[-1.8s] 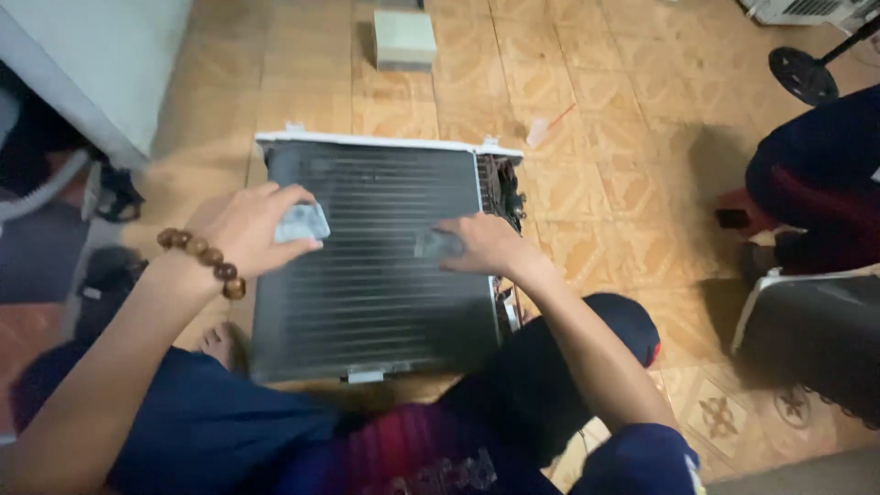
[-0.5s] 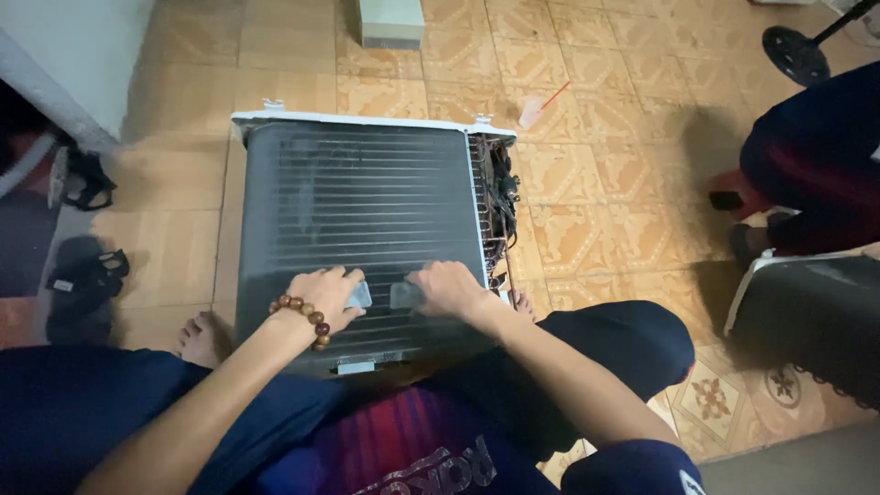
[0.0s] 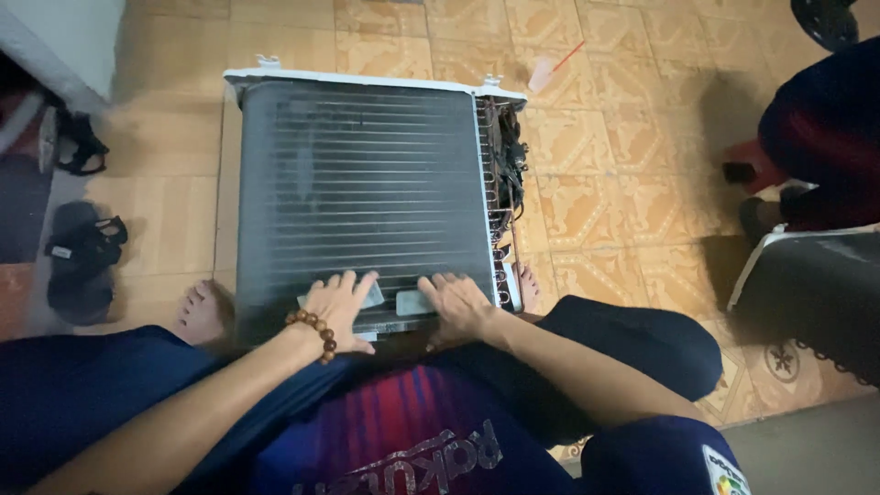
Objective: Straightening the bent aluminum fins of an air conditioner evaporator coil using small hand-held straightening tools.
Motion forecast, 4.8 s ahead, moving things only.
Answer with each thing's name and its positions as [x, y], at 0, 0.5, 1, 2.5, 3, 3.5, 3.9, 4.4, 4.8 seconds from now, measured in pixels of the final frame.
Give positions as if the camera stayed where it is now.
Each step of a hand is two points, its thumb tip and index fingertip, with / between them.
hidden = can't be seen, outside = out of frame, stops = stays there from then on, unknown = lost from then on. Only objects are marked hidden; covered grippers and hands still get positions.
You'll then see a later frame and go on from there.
light silver metal fin tool: [344, 297] [356, 302] [350, 274] [347, 261] [347, 266] [351, 265] [353, 266] stops
gray metal fin tool with white end: [422, 301] [410, 303] [407, 271] [403, 265] [403, 265] [401, 266] [401, 266] [400, 267] [394, 270]
left hand: [371, 348]/[372, 274] [369, 334]/[394, 268] [355, 290]/[360, 256] [343, 279]/[351, 241] [352, 284]/[352, 258] stops
right hand: [432, 343]/[425, 283] [429, 319]/[414, 282] [419, 295]/[414, 260] [415, 277]/[410, 249] [414, 278]/[407, 253] [413, 277]/[406, 256] stops

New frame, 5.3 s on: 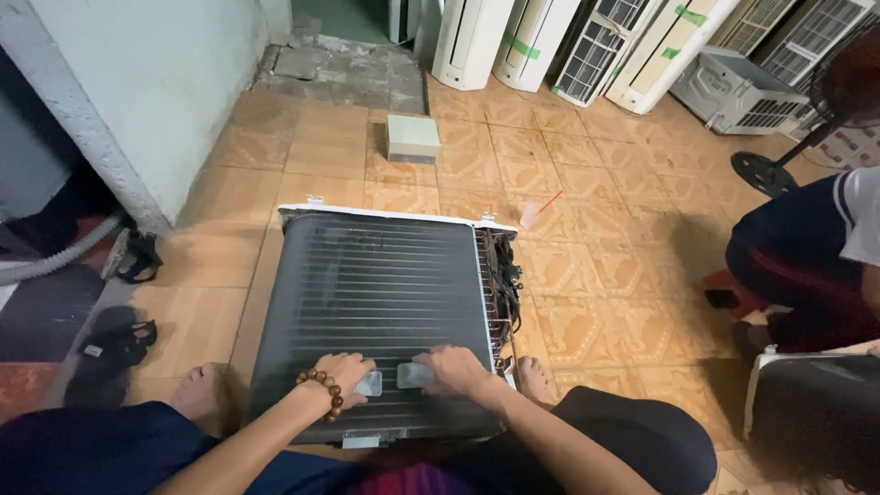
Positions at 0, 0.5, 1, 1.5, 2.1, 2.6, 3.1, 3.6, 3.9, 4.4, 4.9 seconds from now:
light silver metal fin tool: [362, 382] [364, 378] [364, 373] [363, 371] [327, 326] [341, 352] [349, 328] [356, 281] [350, 308] [350, 319] [353, 320]
gray metal fin tool with white end: [419, 375] [817, 365] hidden hidden [663, 284] [440, 382] [426, 325] [436, 284] [433, 301] [420, 315] [416, 323]
left hand: [359, 399]/[368, 373] [365, 397]/[374, 368] [364, 389]/[374, 358] [363, 388]/[374, 357] [336, 344]/[335, 312] [349, 375]/[352, 336] [343, 334]/[354, 302] [335, 278]/[337, 261] [333, 301]/[336, 284] [342, 312]/[341, 301] [343, 313]/[339, 299]
right hand: [431, 388]/[418, 355] [750, 345]/[787, 346] [720, 407]/[744, 403] [687, 407]/[700, 396] [645, 281]/[652, 260] [463, 394]/[433, 376] [432, 330]/[433, 314] [451, 281]/[451, 282] [446, 289]/[447, 293] [435, 301]/[434, 310] [430, 308]/[430, 308]

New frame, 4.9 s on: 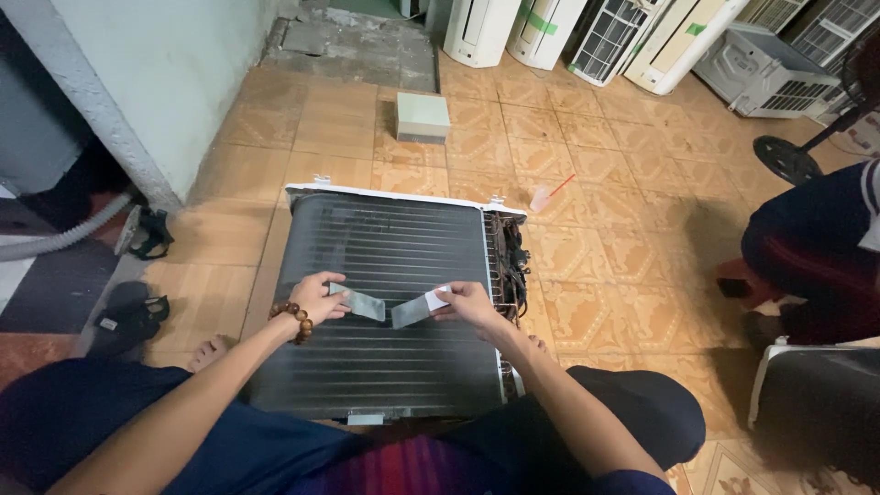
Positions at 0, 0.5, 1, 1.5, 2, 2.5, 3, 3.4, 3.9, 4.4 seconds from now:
light silver metal fin tool: [357, 302] [357, 306] [351, 307] [357, 306] [355, 310] [353, 310] [355, 310] [355, 309] [357, 307] [350, 233]
gray metal fin tool with white end: [421, 307] [424, 306] [424, 308] [415, 310] [412, 314] [407, 314] [410, 312] [402, 311] [400, 305] [436, 239]
left hand: [347, 295]/[344, 282] [349, 295]/[347, 284] [333, 296]/[328, 289] [333, 293]/[328, 289] [332, 299]/[327, 295] [333, 298]/[325, 294] [333, 298]/[327, 293] [336, 297]/[331, 290] [338, 295]/[334, 288] [332, 249]/[324, 240]
right hand: [435, 292]/[435, 292] [440, 294]/[442, 294] [443, 295]/[446, 302] [440, 296]/[442, 313] [437, 301]/[437, 311] [433, 300]/[433, 313] [434, 299]/[435, 310] [425, 294]/[425, 304] [422, 291]/[422, 299] [474, 241]/[467, 245]

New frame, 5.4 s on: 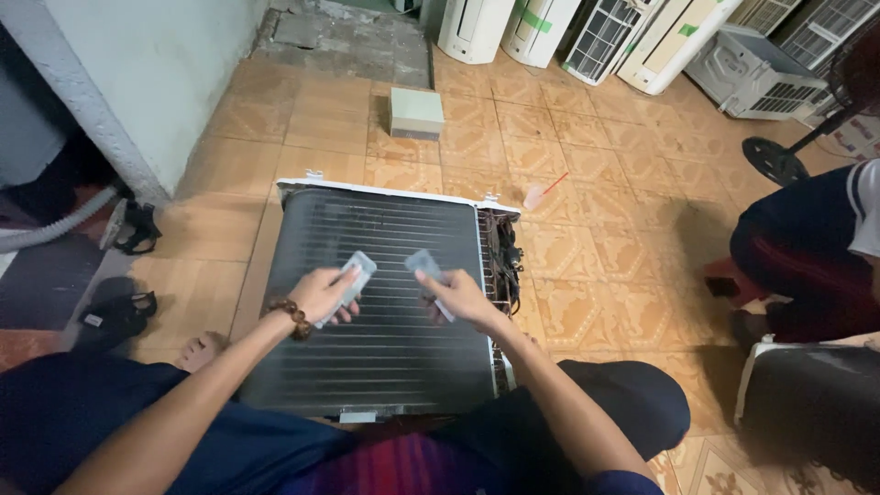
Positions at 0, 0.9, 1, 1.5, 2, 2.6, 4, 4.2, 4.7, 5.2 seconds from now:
light silver metal fin tool: [346, 285] [345, 309] [345, 308] [342, 280] [373, 245] [320, 256] [342, 279] [349, 303] [365, 323] [374, 332]
gray metal fin tool with white end: [430, 281] [409, 317] [409, 317] [425, 270] [450, 229] [466, 257] [449, 278] [437, 313] [423, 325] [429, 336]
left hand: [355, 275]/[355, 292] [360, 300]/[341, 304] [360, 301]/[342, 303] [363, 299]/[354, 259] [354, 261]/[356, 235] [319, 226]/[343, 239] [352, 272]/[357, 259] [358, 293]/[364, 282] [389, 321]/[375, 317] [389, 331]/[370, 329]
right hand: [422, 276]/[426, 298] [405, 310]/[413, 307] [404, 310]/[413, 307] [405, 299]/[418, 250] [454, 252]/[446, 248] [460, 237]/[446, 237] [432, 271]/[425, 262] [422, 307]/[429, 297] [407, 320]/[416, 318] [410, 330]/[424, 329]

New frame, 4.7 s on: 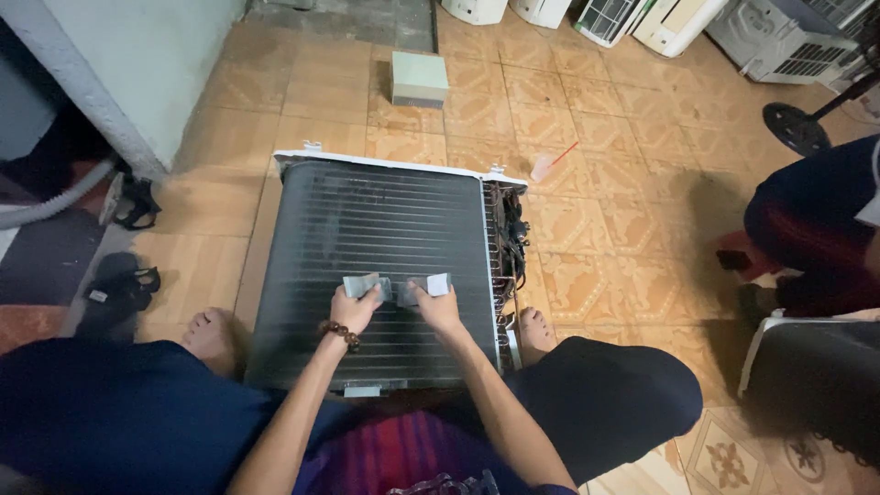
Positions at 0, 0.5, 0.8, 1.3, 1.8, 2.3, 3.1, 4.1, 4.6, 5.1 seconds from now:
light silver metal fin tool: [366, 287] [374, 296] [374, 297] [374, 294] [375, 294] [375, 292] [376, 292] [380, 293] stops
left hand: [389, 285]/[376, 282] [390, 294]/[371, 293] [395, 294]/[373, 294] [390, 295]/[375, 296] [390, 294]/[375, 298] [391, 293]/[378, 297] [392, 292]/[376, 297] [396, 295]/[383, 308] [397, 297]/[383, 309] [396, 300]/[391, 314]
right hand: [407, 284]/[416, 282] [410, 293]/[424, 293] [409, 292]/[423, 295] [406, 298]/[429, 298] [404, 298]/[433, 296] [405, 292]/[434, 292] [402, 292]/[428, 290] [405, 295]/[430, 293] stops

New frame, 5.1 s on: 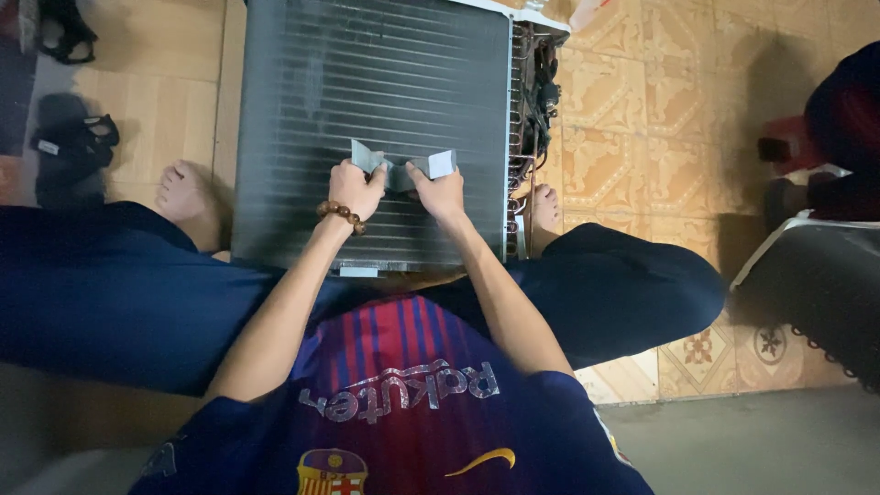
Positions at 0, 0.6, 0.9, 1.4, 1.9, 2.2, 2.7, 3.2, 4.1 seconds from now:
gray metal fin tool with white end: [426, 169] [425, 172] [424, 172] [423, 166] [423, 168] [447, 151] [442, 167] [431, 164] [427, 161]
left hand: [387, 165]/[381, 181] [387, 168]/[378, 182] [393, 174]/[379, 182] [392, 174]/[383, 185] [396, 168]/[386, 180] [374, 142]/[372, 161] [372, 166]/[365, 174] [383, 161]/[376, 172] [385, 159]/[383, 169]
right hand: [401, 164]/[426, 164] [402, 165]/[426, 166] [401, 169]/[422, 171] [399, 171]/[424, 170] [398, 162]/[423, 163] [419, 143]/[431, 143] [426, 159]/[446, 161] [403, 158]/[431, 159] [404, 157]/[438, 156]

